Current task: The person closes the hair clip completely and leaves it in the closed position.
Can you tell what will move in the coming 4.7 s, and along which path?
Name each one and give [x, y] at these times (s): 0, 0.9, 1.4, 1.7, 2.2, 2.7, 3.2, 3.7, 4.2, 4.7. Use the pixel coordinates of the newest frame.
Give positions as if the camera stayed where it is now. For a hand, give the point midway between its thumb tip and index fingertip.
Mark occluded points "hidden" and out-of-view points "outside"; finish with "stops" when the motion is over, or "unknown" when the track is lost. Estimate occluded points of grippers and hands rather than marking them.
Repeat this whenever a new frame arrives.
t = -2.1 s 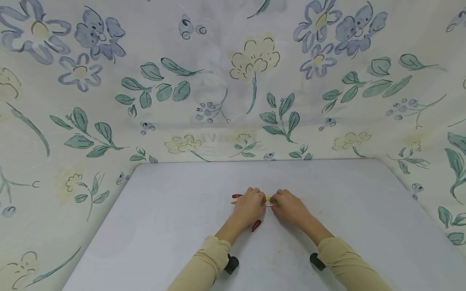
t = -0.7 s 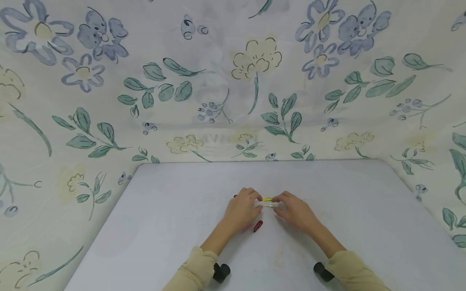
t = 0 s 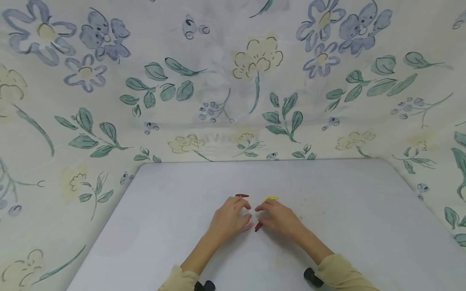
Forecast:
pink snap hair clip: [248, 228] [247, 228] [248, 227] [247, 227] [247, 227] [247, 227] [247, 224] [248, 223] [249, 222] [254, 217]
left hand: [238, 211] [233, 226] [234, 225] [232, 225] [231, 225] [231, 224] [232, 222] [232, 223] [234, 222] [238, 216]
right hand: [247, 215] [240, 223] [240, 224] [239, 224] [240, 225] [240, 225] [240, 224] [240, 222] [242, 221] [248, 217]

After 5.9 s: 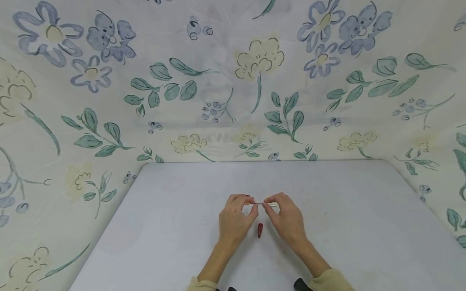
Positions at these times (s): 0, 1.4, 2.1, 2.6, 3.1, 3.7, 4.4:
pink snap hair clip: [259, 203] [260, 205] [258, 207] [255, 206] [253, 210] [248, 210] [244, 207]
left hand: [242, 203] [242, 205] [242, 207] [241, 205] [237, 208] [233, 208] [230, 206]
right hand: [253, 202] [251, 206] [250, 206] [247, 208] [243, 212] [239, 211] [236, 208]

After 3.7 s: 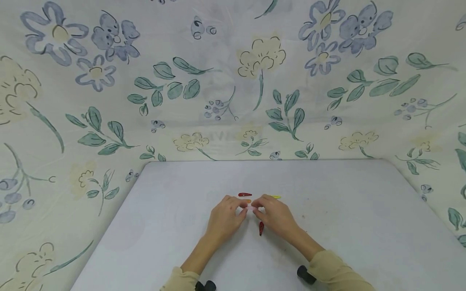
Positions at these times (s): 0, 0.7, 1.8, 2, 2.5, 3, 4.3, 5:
left hand: [235, 206] [232, 204] [231, 202] [231, 202] [231, 203] [230, 203] [231, 205] [241, 217]
right hand: [241, 209] [238, 206] [238, 203] [237, 203] [237, 203] [238, 204] [247, 207] [253, 215]

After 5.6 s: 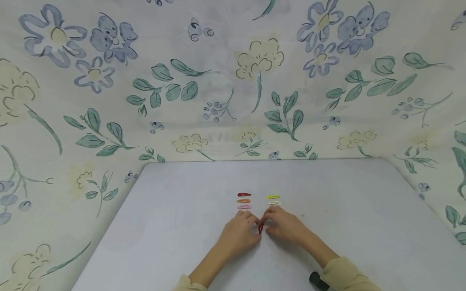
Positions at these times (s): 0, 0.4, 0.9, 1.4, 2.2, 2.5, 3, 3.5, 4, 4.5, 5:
red snap hair clip: [261, 228] [261, 229] [261, 228] [260, 228] [258, 227] [257, 226] [259, 223] [262, 224] [266, 219] [265, 217] [265, 214]
left hand: [246, 228] [248, 229] [248, 229] [246, 228] [241, 226] [241, 224] [242, 222] [245, 222] [248, 218] [246, 216] [247, 213]
right hand: [252, 226] [253, 227] [252, 227] [250, 227] [251, 226] [250, 226] [251, 223] [256, 223] [259, 219] [259, 217] [259, 213]

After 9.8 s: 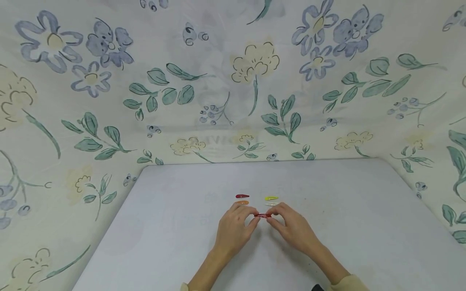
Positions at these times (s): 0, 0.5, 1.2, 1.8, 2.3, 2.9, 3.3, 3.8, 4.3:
red snap hair clip: [262, 215] [266, 210] [270, 208] [273, 208] [273, 206] [273, 205] [273, 207] stops
left hand: [246, 215] [250, 209] [254, 207] stops
right hand: [254, 217] [259, 212] [263, 210] stops

